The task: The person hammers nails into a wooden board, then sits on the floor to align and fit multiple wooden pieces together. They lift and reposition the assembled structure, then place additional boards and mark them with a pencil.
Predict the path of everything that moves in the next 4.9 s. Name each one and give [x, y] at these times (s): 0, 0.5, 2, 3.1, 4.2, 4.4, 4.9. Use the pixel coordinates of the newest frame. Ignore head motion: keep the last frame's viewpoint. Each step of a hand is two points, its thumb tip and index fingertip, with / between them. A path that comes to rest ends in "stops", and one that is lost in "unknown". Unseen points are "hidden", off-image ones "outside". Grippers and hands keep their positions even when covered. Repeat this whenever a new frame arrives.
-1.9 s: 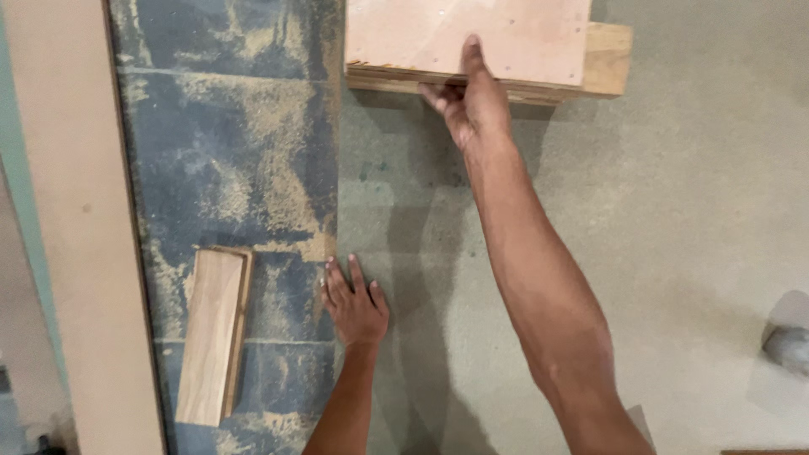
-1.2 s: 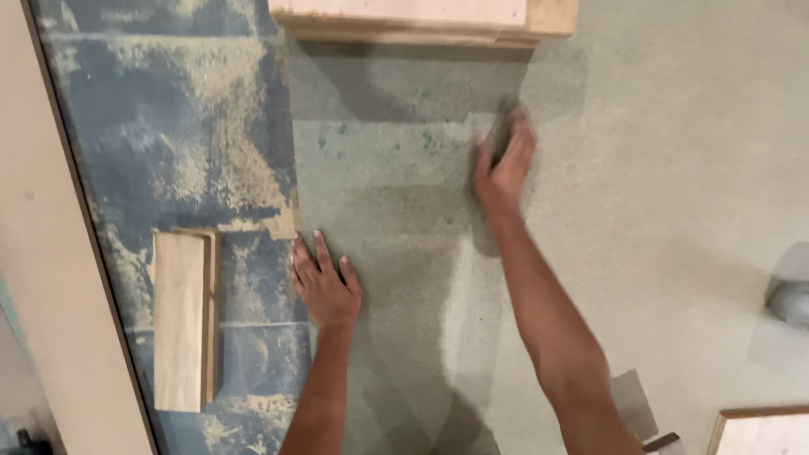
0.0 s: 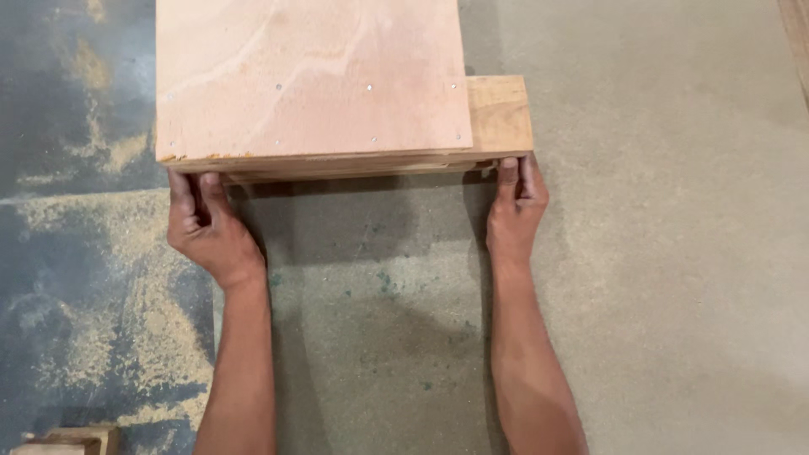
stack of nailed plywood panels: [329, 86] [328, 100] [319, 143] [349, 262] [349, 262] [349, 262] [329, 297]
left hand: [213, 170]/[177, 152] [208, 178]/[177, 163] [188, 197]/[161, 184] [361, 396]/[321, 360] outside/[303, 426] outside/[299, 425] outside/[278, 440]
right hand: [509, 155]/[506, 139] [500, 154]/[525, 121] [482, 162]/[486, 137] [418, 267]/[478, 241] [75, 391]/[167, 323] outside/[106, 383] [338, 335]/[407, 302]

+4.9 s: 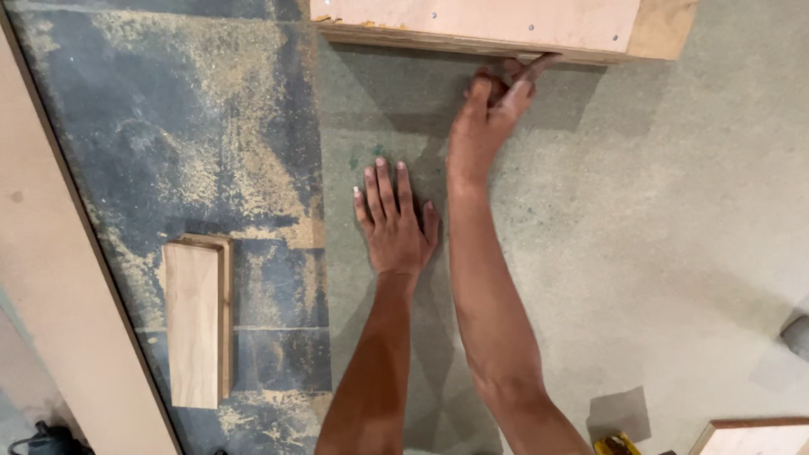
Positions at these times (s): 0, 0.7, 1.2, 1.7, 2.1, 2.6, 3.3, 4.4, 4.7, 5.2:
stack of nailed plywood panels: [493, 25] outside outside outside outside outside outside outside outside outside
left hand: [427, 205]/[397, 166] [418, 182]/[383, 142] [438, 350]/[417, 318] [458, 445]/[444, 415] [440, 387]/[430, 361] outside outside [447, 290]/[410, 259] [461, 122]/[399, 89] outside
right hand: [481, 74]/[552, 53] [474, 340]/[502, 311] [464, 360]/[496, 329] [437, 346]/[468, 309] [463, 386]/[481, 361] [453, 441]/[458, 400] outside/[368, 442] [510, 249]/[556, 201] [727, 39]/outside outside

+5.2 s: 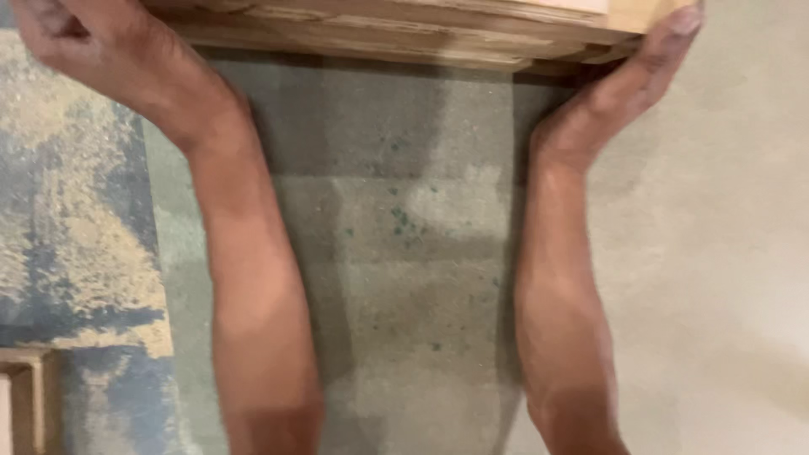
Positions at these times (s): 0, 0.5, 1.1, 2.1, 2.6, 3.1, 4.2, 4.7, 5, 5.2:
stack of nailed plywood panels: [404, 28] [399, 9] [398, 22] outside outside outside outside outside [485, 5] outside
left hand: outside/[121, 31] outside/[130, 43] [107, 15]/[139, 55] outside outside outside outside outside outside outside
right hand: [637, 84]/[695, 22] [665, 70]/[696, 23] [646, 90]/[711, 36] outside outside outside outside [743, 61]/outside [719, 47]/outside [648, 52]/outside

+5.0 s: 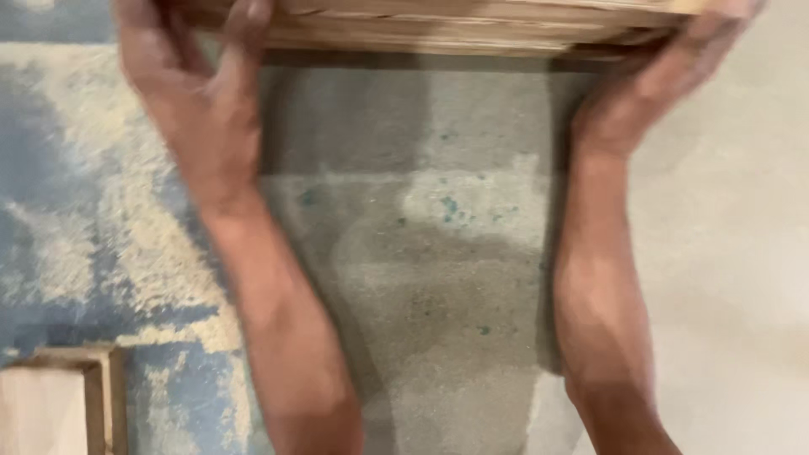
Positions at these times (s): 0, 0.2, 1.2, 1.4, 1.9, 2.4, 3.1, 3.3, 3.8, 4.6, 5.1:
stack of nailed plywood panels: [442, 23] outside [394, 57] [394, 64] [390, 44] outside hidden hidden hidden hidden hidden
left hand: [235, 7]/outside outside [200, 41]/[172, 69] [197, 35]/[161, 87] [183, 11]/[158, 66] outside outside outside outside outside outside
right hand: [670, 46]/outside [604, 55]/outside [586, 81]/[717, 28] [584, 87]/[713, 33] [595, 53]/[708, 1] outside [439, 434]/[547, 366] outside/[529, 388] outside/[476, 427] outside outside

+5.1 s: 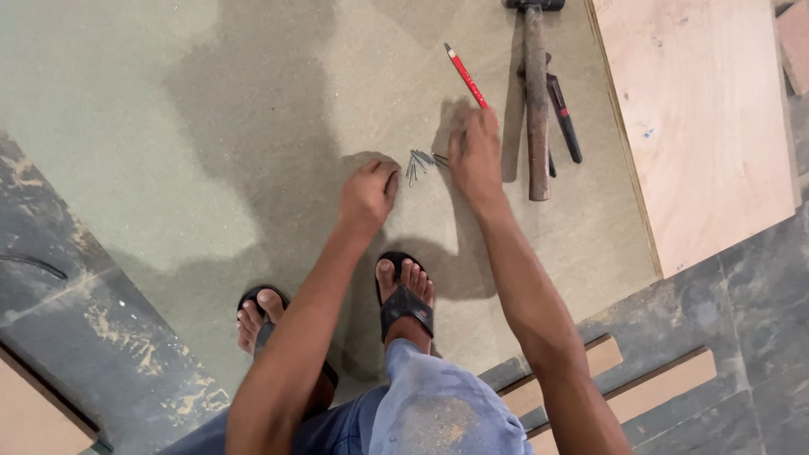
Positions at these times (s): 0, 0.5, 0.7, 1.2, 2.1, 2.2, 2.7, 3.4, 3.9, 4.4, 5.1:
wide plywood board: [702, 114] [702, 114] [702, 114] [702, 114] [681, 66] [688, 78] [681, 104] [731, 2] outside outside outside
red pencil: [466, 78] outside stops
wooden-handled hammer: [536, 91] [536, 91] [536, 91] [569, 88] [447, 24] stops
left hand: [394, 177]/[395, 168] [394, 172]/[398, 160] [397, 174]/[397, 164] [403, 163]/[406, 156] [646, 221]/[627, 211] [661, 223]/[648, 224] [641, 221]/[634, 221] [621, 100]/[603, 115] outside/[181, 12] [31, 60]/[67, 87] [173, 119]/[117, 136]
right hand: [458, 133]/[461, 113] [450, 162]/[444, 144] [454, 153]/[456, 137] [556, 132]/[577, 110] [765, 175]/outside [786, 160]/outside [781, 170]/[780, 190] [764, 126]/[728, 153] outside outside/[280, 2] [262, 104]/[287, 44]

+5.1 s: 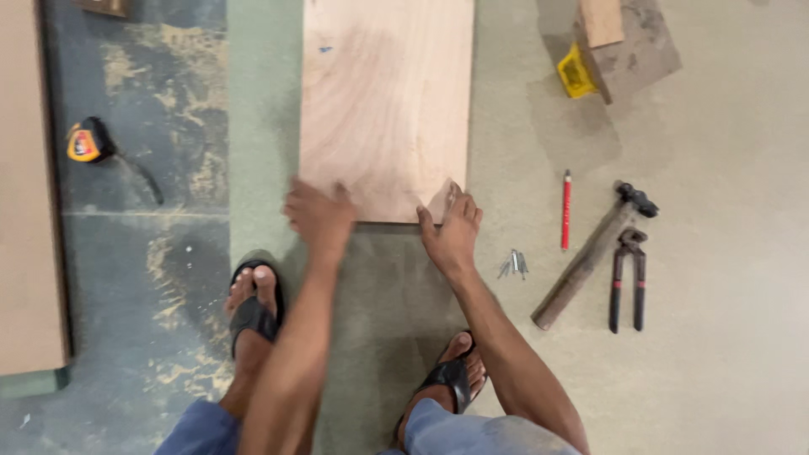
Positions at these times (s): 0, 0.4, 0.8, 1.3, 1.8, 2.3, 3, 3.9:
wide plywood board: [386, 95] [373, 24] [406, 2] [400, 41] [370, 76] [376, 52] outside outside
short wooden plank: [101, 6] [101, 6] [101, 6] [101, 6] [101, 6] [101, 6] [101, 6] outside
short wooden plank: outside outside outside outside outside outside outside [148, 21]
left hand: [343, 192]/[294, 183] [322, 75]/[290, 50] [426, 73]/outside [405, 98]/[399, 81] [294, 170]/[314, 169] [307, 119]/[277, 106] [143, 58]/[118, 37] [162, 54]/[122, 48]
right hand: [418, 216]/[456, 188] [421, 158]/[440, 135] [425, 137]/[437, 122] [384, 166]/[425, 103] [428, 177]/[420, 123] [382, 166]/[394, 113] [235, 66]/[249, 19] [239, 44]/[261, 8]

